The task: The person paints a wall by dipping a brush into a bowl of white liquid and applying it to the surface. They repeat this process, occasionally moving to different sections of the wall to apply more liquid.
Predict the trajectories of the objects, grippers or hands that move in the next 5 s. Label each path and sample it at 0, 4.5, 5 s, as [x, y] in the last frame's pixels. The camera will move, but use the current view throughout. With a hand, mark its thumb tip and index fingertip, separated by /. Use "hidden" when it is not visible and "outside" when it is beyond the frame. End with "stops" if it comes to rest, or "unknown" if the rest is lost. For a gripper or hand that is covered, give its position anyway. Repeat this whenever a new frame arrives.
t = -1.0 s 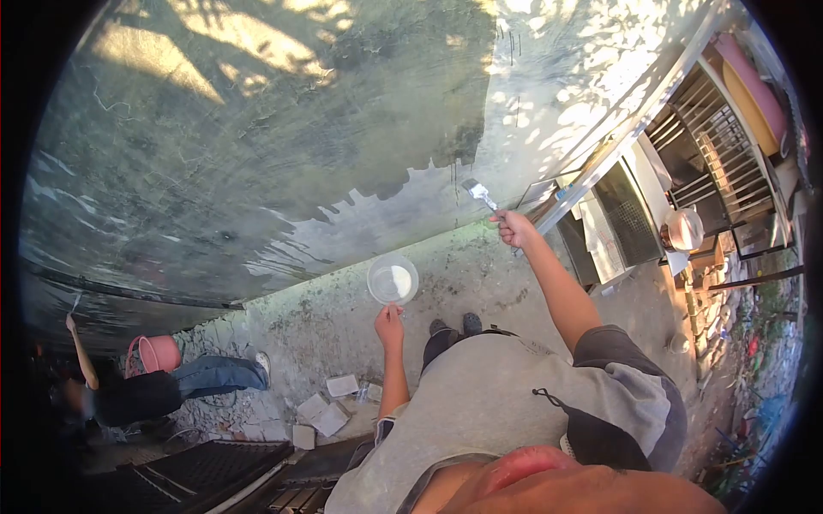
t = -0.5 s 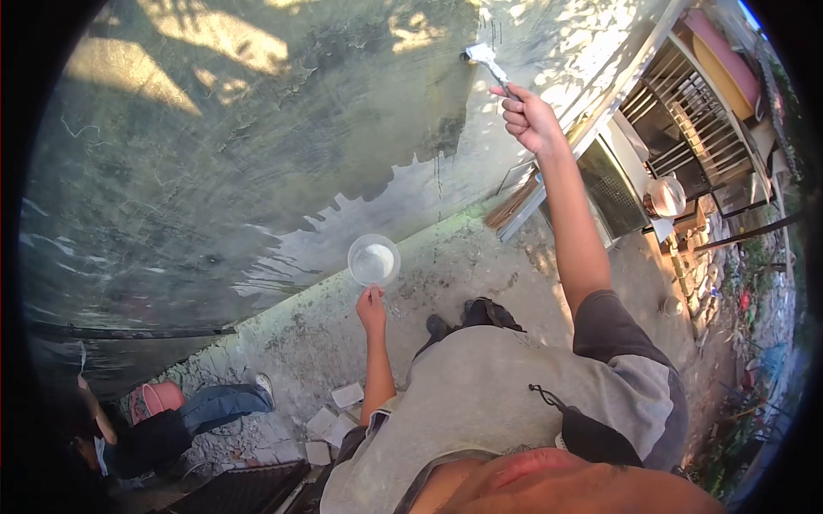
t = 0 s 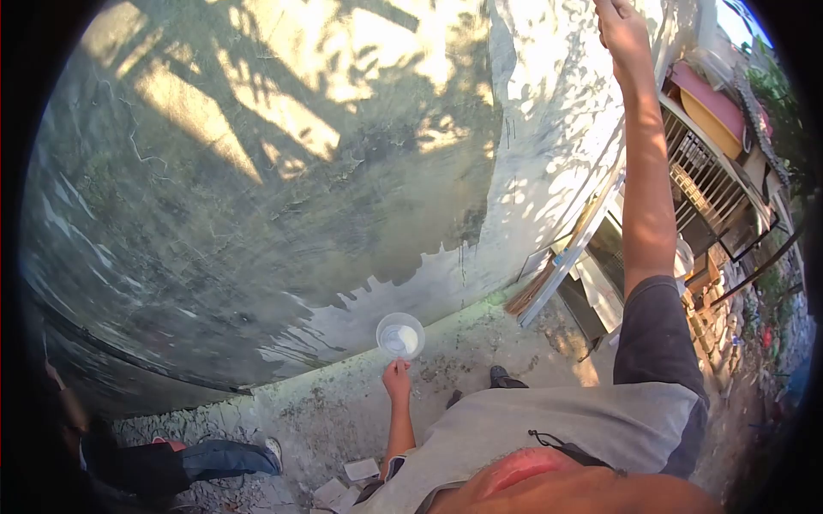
clear plastic bowl: [400, 337] hidden [395, 354]

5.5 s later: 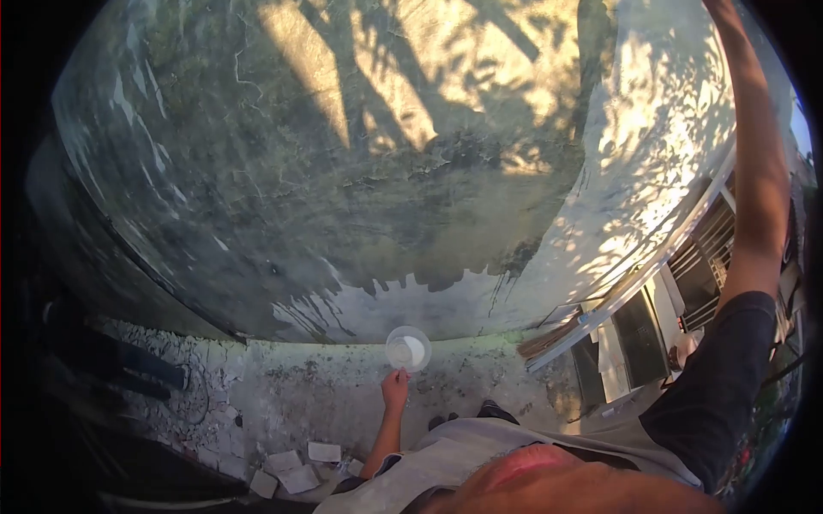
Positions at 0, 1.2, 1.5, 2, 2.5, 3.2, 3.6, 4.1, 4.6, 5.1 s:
clear plastic bowl: [408, 350] [342, 374] [315, 391] [303, 440] [352, 499] [200, 368] [257, 444] [174, 429] [149, 411] [122, 382]
paint-covered brush: hidden [387, 348] [416, 338] [512, 365] [504, 354] [512, 364] [523, 369] [437, 355] [404, 369] [306, 334]
left hand: [402, 369]/[407, 375] [348, 396]/[356, 400] [325, 410]/[334, 413] [311, 452]/[322, 450] [361, 504]/[371, 505] [194, 369]/[200, 376] [260, 448]/[272, 455] [181, 441]/[190, 444] [153, 423]/[161, 426] [121, 389]/[127, 397]

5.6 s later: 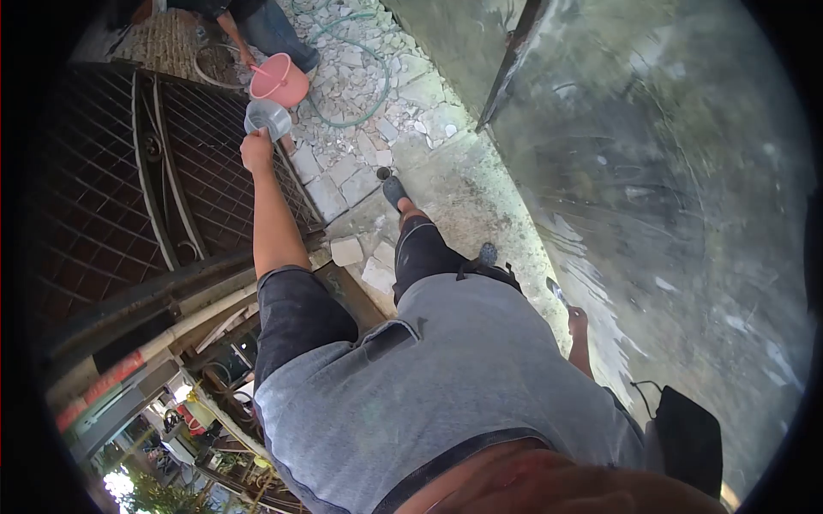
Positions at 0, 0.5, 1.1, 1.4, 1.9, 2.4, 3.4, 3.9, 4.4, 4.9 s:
clear plastic bowl: [267, 120] [276, 120] [276, 101] [271, 98] [289, 109] [292, 111] [268, 51] [357, 40] [498, 179] [559, 328]
paint-covered brush: [559, 294] [505, 240] [443, 171] [418, 161] [398, 198] [408, 187] [382, 132] [395, 249] [403, 371] [432, 424]
left hand: [262, 128]/[262, 133] [270, 124]/[271, 134] [270, 106]/[270, 113] [270, 99]/[267, 106] [291, 112]/[287, 116] [284, 117]/[288, 121] [252, 58]/[252, 64] [334, 39]/[333, 46] [477, 155]/[472, 159] [563, 312]/[557, 308]
right hand: [569, 307]/[569, 309] [513, 252]/[516, 255] [450, 178]/[456, 182] [423, 167]/[429, 171] [406, 190]/[410, 194] [412, 183]/[416, 187] [365, 156]/[371, 161] [373, 264]/[378, 268] [373, 375]/[375, 375] [412, 418]/[408, 416]

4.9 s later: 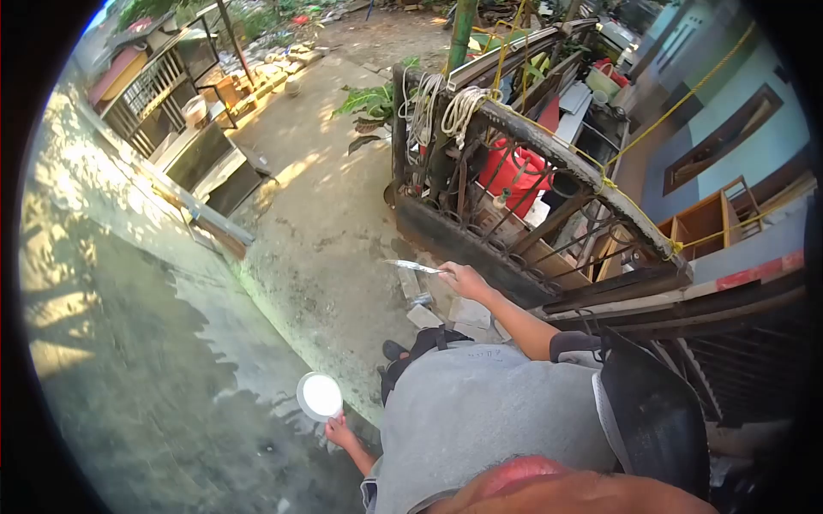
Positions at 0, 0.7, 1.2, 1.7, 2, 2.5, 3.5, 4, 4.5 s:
clear plastic bowl: [319, 396] [231, 245] [206, 190] [193, 187] [193, 195] [203, 210] [221, 259] [237, 249] [235, 251]
paint-covered brush: [414, 266] [300, 139] [193, 141] [184, 154] [183, 156] [175, 166] [104, 173] [71, 137] [167, 214]
left hand: [328, 417]/[334, 415] [230, 265]/[236, 266] [204, 203]/[209, 205] [195, 196]/[200, 196] [199, 197]/[204, 197] [211, 207]/[215, 206] [233, 255]/[237, 251] [250, 246]/[252, 241] [248, 246]/[250, 241]
right hand: [443, 274]/[444, 268] [317, 143]/[322, 142] [209, 126]/[210, 124] [193, 138]/[191, 140] [189, 139]/[186, 144] [178, 149]/[176, 157] [116, 151]/[111, 157] [71, 137]/[66, 136] [171, 204]/[168, 209]

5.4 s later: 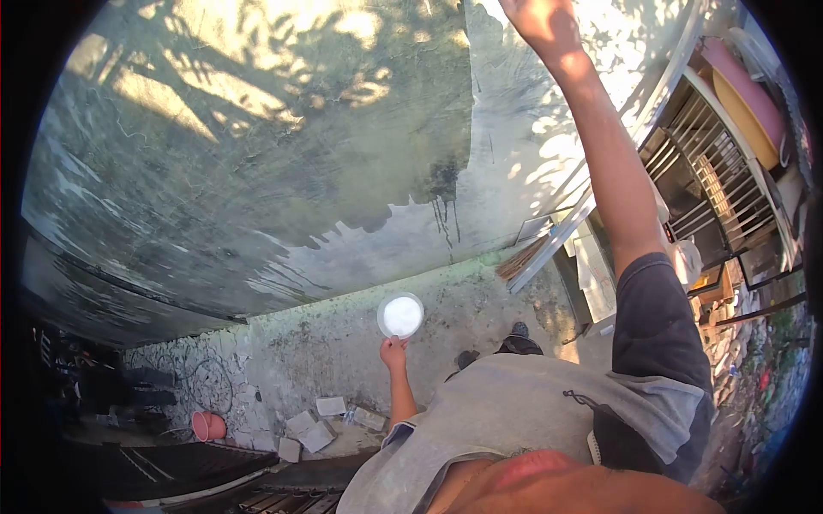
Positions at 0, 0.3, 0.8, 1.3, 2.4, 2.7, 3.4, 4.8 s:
paint-covered brush: [474, 185] [470, 172] [493, 118] [535, 66] [524, 102] [472, 163] [475, 195] [473, 147]
left hand: [393, 335]/[400, 339] [395, 339]/[402, 341] [394, 336]/[399, 339] [402, 335]/[407, 337] [397, 338]/[402, 339] [394, 338]/[399, 339] [384, 347]/[390, 348] [386, 351]/[392, 354]
right hand: outside [488, 214]/[488, 193] [516, 134]/[516, 124] [533, 76]/[536, 56] [519, 103]/[531, 78] [490, 208]/[495, 194] [482, 199]/[474, 208] [490, 167]/[477, 175]

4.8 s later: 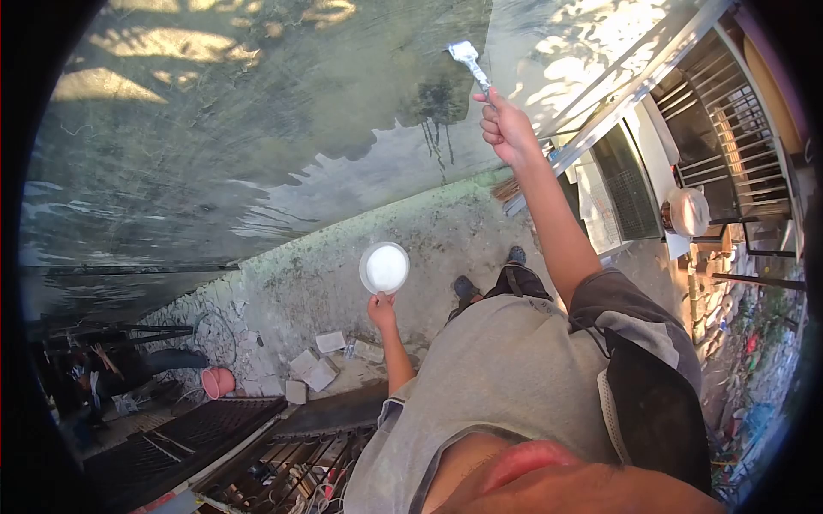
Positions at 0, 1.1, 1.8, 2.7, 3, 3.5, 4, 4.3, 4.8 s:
clear plastic bowl: [385, 267] [404, 249] [415, 253] [406, 262] [407, 260] [411, 249] [419, 232] [426, 226] [417, 233]
paint-covered brush: [472, 66] [500, 130] [571, 7] [496, 71] [553, 40] [493, 177] [480, 119] [508, 84] [502, 125]
left hand: [379, 292]/[386, 294] [394, 272]/[398, 273] [405, 275]/[410, 278] [398, 286]/[403, 287] [398, 284]/[404, 284] [402, 273]/[407, 272] [411, 256]/[416, 257] [416, 250]/[422, 250] [409, 258]/[414, 257]
right hand: [493, 90]/[476, 98] [506, 137]/[499, 145] [579, 15]/[552, 18] [508, 89]/[496, 97] [558, 49]/[532, 48] [498, 181]/[493, 191] [487, 130]/[478, 137] [528, 129]/[514, 135] [514, 151]/[511, 166]

